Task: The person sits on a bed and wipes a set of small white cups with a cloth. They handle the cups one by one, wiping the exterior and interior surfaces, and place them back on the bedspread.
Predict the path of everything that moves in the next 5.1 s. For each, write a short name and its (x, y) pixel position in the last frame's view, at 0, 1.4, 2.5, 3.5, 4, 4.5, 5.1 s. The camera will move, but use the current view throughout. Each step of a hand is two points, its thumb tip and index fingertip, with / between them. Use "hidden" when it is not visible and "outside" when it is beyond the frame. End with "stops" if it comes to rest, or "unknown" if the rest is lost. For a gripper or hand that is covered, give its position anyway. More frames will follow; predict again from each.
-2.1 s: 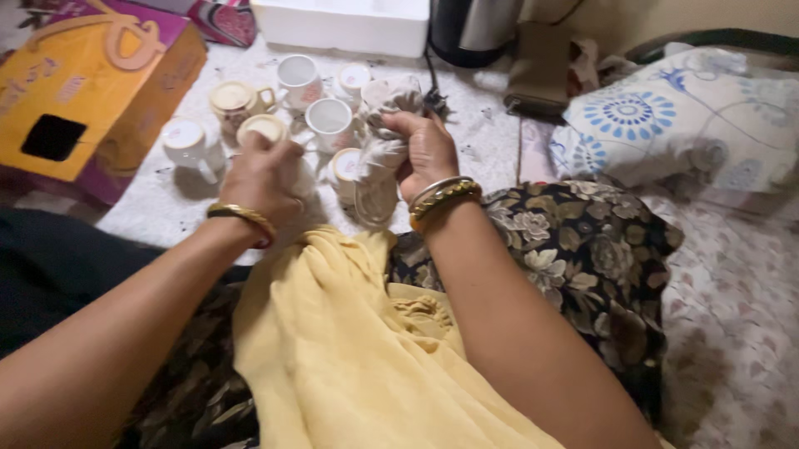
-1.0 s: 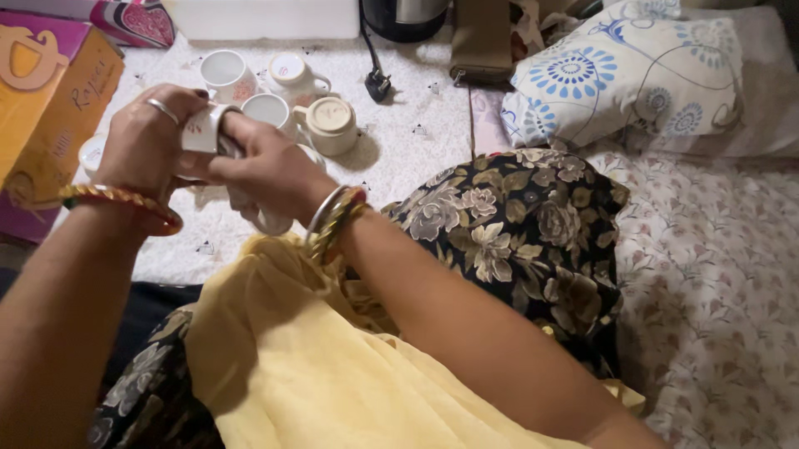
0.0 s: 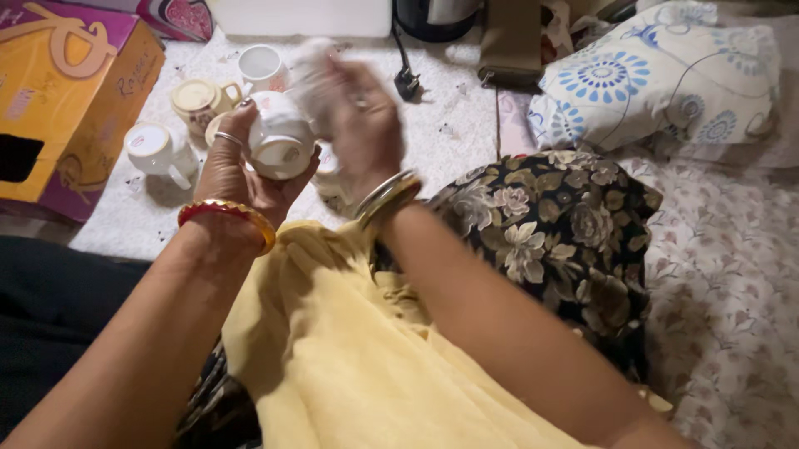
grey-white wiping cloth: (315, 85) (373, 106) (372, 88) (285, 71) (286, 162) (293, 171) (313, 84)
small white cup with red print: (280, 137) (282, 189) hidden (262, 157) stops
small white cup with red print: (332, 187) (332, 187) (320, 125) (274, 47) (287, 63) (290, 76) (289, 100)
left hand: (245, 107)/(265, 109) (285, 177)/(272, 121) (328, 172)/(306, 118) (246, 31)/(263, 71) (253, 38)/(273, 64) (260, 52)/(275, 68) (265, 61)/(299, 92)
right hand: (330, 69)/(319, 72) (413, 50)/(389, 58) (412, 37)/(391, 48) (243, 107)/(268, 92) (260, 104)/(263, 106) (259, 123)/(270, 115) (266, 115)/(320, 127)

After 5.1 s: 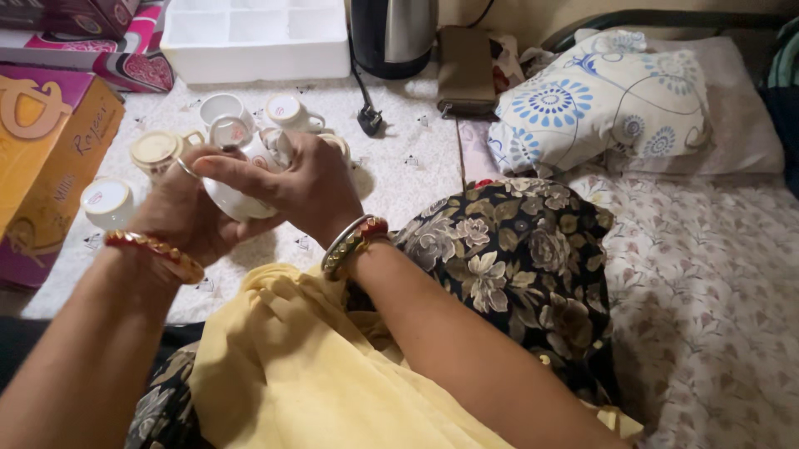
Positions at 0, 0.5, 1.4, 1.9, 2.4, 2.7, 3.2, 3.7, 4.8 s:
grey-white wiping cloth: (272, 150) (314, 118) (388, 130) (386, 135) (382, 134) (384, 133) (325, 146) (303, 188) (242, 153)
small white cup with red print: (241, 181) (248, 174) (270, 205) (288, 220) (290, 207) stops
small white cup with red print: (265, 158) (265, 158) (265, 158) (265, 158) (265, 158) (268, 158) (263, 155) (276, 148) (222, 172)
left hand: (224, 135)/(260, 158) (207, 136)/(254, 158) (299, 214)/(243, 192) (297, 240)/(291, 195) (300, 192)/(294, 156) (295, 173)/(282, 173) (251, 127)/(253, 141) (249, 92)/(264, 141) (213, 134)/(241, 154)
right hand: (227, 185)/(283, 187) (329, 88)/(318, 119) (435, 64)/(413, 99) (433, 79)/(404, 96) (429, 83)/(401, 92) (428, 85)/(399, 97) (337, 97)/(320, 104) (317, 125)/(296, 148) (190, 199)/(237, 188)

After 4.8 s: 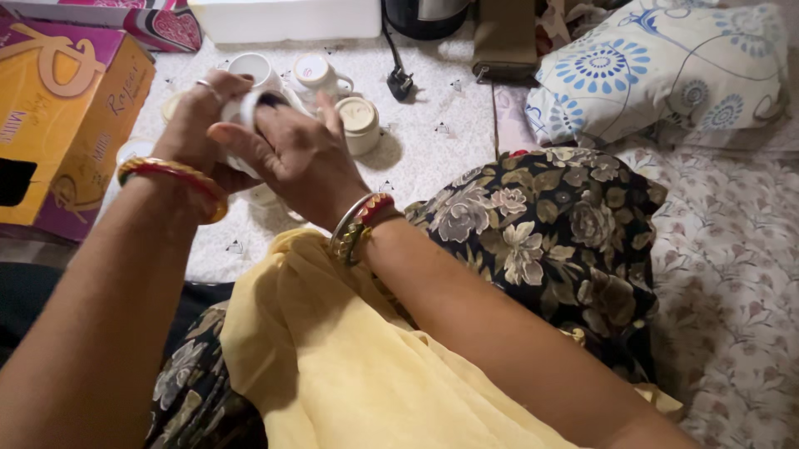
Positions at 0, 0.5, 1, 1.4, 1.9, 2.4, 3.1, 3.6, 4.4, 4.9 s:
grey-white wiping cloth: (268, 105) (330, 152) (387, 101) (387, 97) (362, 99) (327, 47) (310, 125) (300, 184) (316, 187) (200, 111)
small white cup with red print: (247, 125) (253, 102) (289, 114) (290, 126) stops
small white cup with red print: (251, 70) (251, 70) (251, 70) (253, 56) (258, 44) (263, 63) (274, 108) (231, 116) (274, 112) (138, 98)
left hand: (238, 84)/(268, 108) (270, 92)/(242, 70) (304, 128)/(289, 91) (289, 85)/(278, 73) (241, 54)/(247, 51) (314, 42)/(312, 64) (272, 91)/(328, 111) (267, 105)/(253, 100) (296, 105)/(293, 98) (155, 30)/(218, 64)
right hand: (214, 152)/(263, 143) (340, 71)/(322, 85) (433, 35)/(407, 51) (429, 37)/(401, 48) (374, 59)/(361, 56) (331, 61)/(318, 70) (296, 66)/(313, 106) (293, 89)/(279, 102) (320, 90)/(306, 113) (146, 136)/(177, 91)

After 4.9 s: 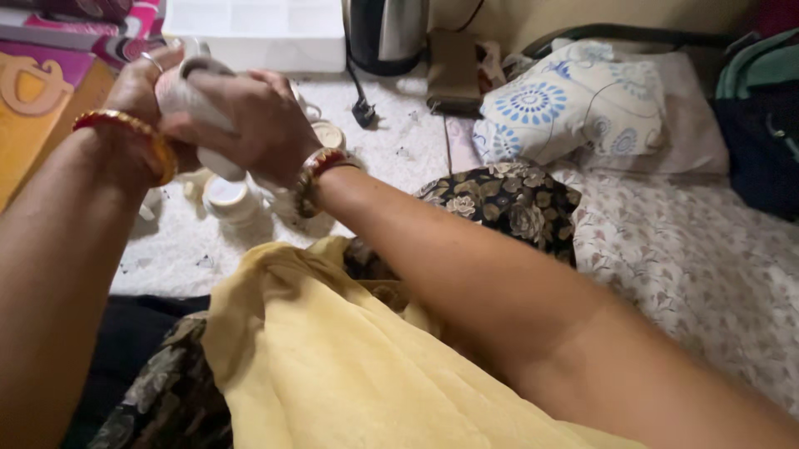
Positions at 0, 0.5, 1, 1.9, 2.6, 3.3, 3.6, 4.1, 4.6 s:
grey-white wiping cloth: (215, 112) (223, 179) (186, 171) (347, 152) (338, 131) (331, 110) (275, 97) (300, 162) (283, 116)
small white cup with red print: (187, 94) (174, 99) (170, 165) (236, 60) hidden hidden hidden hidden hidden
small white cup with red print: (292, 96) (292, 96) (292, 96) (292, 96) (298, 101) (288, 94) (244, 108) (278, 95) (253, 122)
left hand: (174, 47)/(224, 77) (161, 72)/(171, 100) (152, 117)/(196, 147) (249, 81)/(220, 30) (306, 95)/(294, 63) (280, 61)/(272, 72) (249, 68)/(277, 94) (285, 74)/(279, 76) (248, 77)/(262, 100)
right hand: (173, 130)/(193, 96) (178, 53)/(204, 109) (151, 195)/(172, 164) (360, 130)/(381, 112) (351, 117)/(359, 108) (331, 82)/(341, 81) (256, 128)/(275, 114) (292, 111)/(277, 95) (263, 141)/(274, 134)

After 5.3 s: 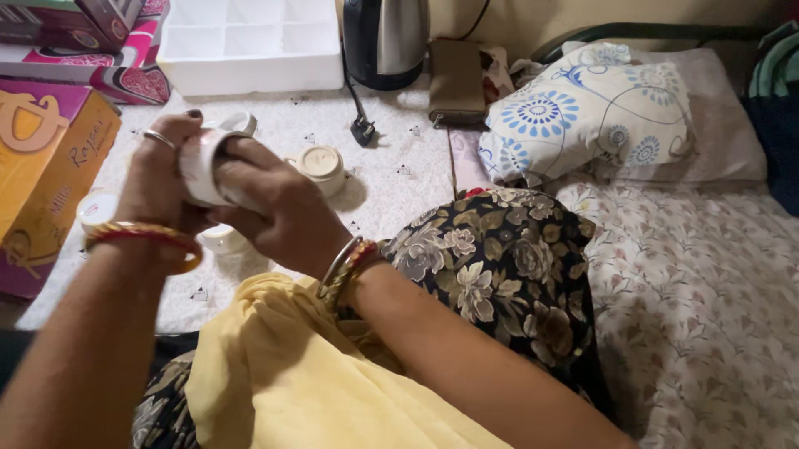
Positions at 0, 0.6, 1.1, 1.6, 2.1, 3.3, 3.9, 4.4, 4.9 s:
grey-white wiping cloth: (225, 168) (283, 222) (317, 143) (260, 138) (242, 152) (294, 213) (299, 177) (294, 188) (307, 166)
small white cup with red print: (210, 166) (232, 169) (284, 200) (257, 177) hidden (255, 182) (245, 168) (228, 148) (249, 120)
left hand: (187, 114)/(217, 134) (208, 127)/(231, 129) (261, 162)/(276, 178) (246, 160)/(269, 165) (211, 145)/(237, 172) (203, 131)/(229, 167) (191, 141)/(222, 139) (155, 132)/(221, 138) (287, 129)/(250, 100)
right hand: (213, 213)/(206, 172) (252, 161)/(237, 153) (323, 116)/(316, 126) (273, 129)/(270, 127) (237, 169)/(243, 149) (298, 138)/(283, 156) (302, 127)/(292, 137) (275, 149)/(272, 136) (298, 136)/(303, 124)

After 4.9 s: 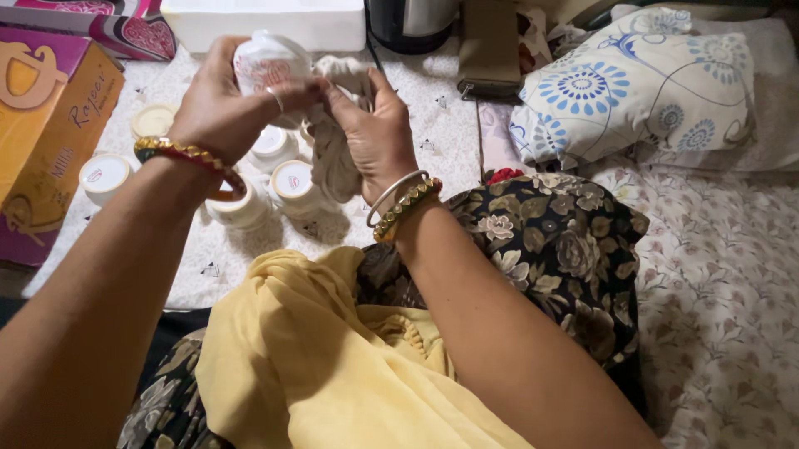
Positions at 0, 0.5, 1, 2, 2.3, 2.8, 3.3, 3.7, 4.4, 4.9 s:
grey-white wiping cloth: (335, 131) (345, 131) (339, 163) (329, 159) (340, 159) (335, 175) (337, 164) (286, 87) (348, 155) (335, 165)
small white cup with red print: (273, 75) (286, 96) (285, 106) (272, 102) (285, 107) (280, 113) (284, 111) (273, 126) (299, 122) (273, 99)
left hand: (315, 87)/(273, 52) (306, 72)/(267, 76) (315, 88)/(255, 83) (290, 69)/(258, 76) (309, 87)/(252, 85) (294, 93)/(260, 89) (237, 71)/(275, 82) (234, 77)/(297, 89) (249, 77)/(308, 115) (219, 56)/(261, 76)
right hand: (325, 97)/(331, 82) (336, 77)/(342, 87) (338, 90)/(353, 86) (338, 84)/(329, 96) (344, 77)/(331, 85) (337, 77)/(330, 91) (363, 72)/(342, 88) (273, 94)/(269, 64) (329, 63)/(326, 74) (355, 57)/(344, 99)

